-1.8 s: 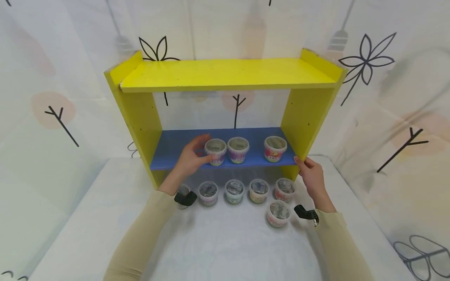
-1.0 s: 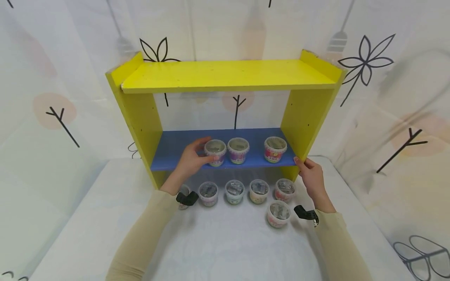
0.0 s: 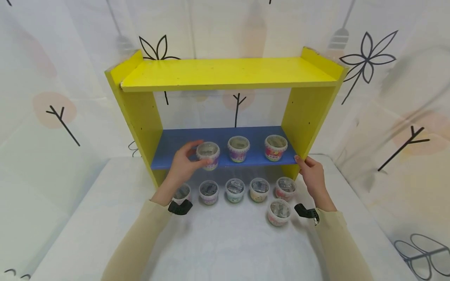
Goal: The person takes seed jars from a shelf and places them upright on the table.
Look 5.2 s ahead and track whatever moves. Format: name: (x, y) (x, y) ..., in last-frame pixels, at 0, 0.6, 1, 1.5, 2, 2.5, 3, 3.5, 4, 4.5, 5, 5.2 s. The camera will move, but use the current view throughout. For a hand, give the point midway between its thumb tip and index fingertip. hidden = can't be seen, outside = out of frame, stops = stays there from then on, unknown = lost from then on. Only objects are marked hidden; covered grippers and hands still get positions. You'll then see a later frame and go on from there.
seed jar with pink and purple label: (208, 155) (211, 165) (216, 173) (226, 186) (238, 198) (244, 211) (248, 215) stops
left hand: (213, 151) (216, 162) (222, 170) (232, 183) (245, 197) (252, 207) (257, 212) (258, 214) (254, 207) (242, 187) (226, 159) (226, 152)

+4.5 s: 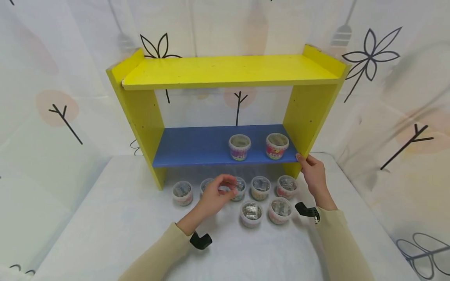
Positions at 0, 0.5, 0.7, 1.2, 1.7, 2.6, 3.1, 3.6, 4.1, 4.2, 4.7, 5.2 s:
seed jar with purple label: (239, 148) (239, 148) (239, 148) (239, 148) (239, 148) (240, 148) (238, 148) (232, 151) (227, 161) (226, 163) (221, 179) (219, 197)
left hand: (243, 186) (226, 157) (226, 151) (236, 143) (241, 144) (244, 143) (243, 143) (238, 147) (231, 157) (230, 159) (226, 177) (224, 196)

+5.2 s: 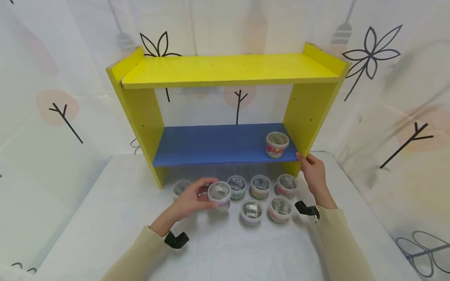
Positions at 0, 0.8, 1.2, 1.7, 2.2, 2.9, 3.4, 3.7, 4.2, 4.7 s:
seed jar with purple label: (219, 195) (221, 209) stops
left hand: (224, 194) (226, 208) (226, 210) (225, 209) (222, 202) (232, 177) (253, 157) (265, 146) (280, 140) (282, 145)

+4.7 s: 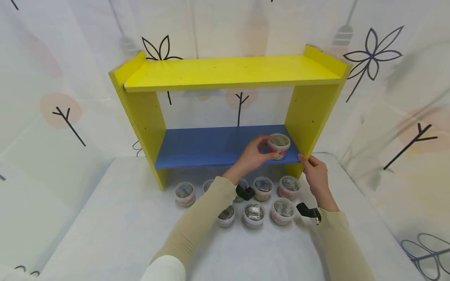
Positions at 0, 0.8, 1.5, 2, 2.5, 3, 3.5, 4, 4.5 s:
seed jar with red floral label: (278, 146) (277, 147) (274, 147) (268, 149) (254, 154) (238, 159) (218, 171) (202, 182) (196, 198)
left hand: (283, 147) (281, 143) (279, 144) (272, 145) (259, 150) (242, 155) (222, 168) (207, 180) (202, 198)

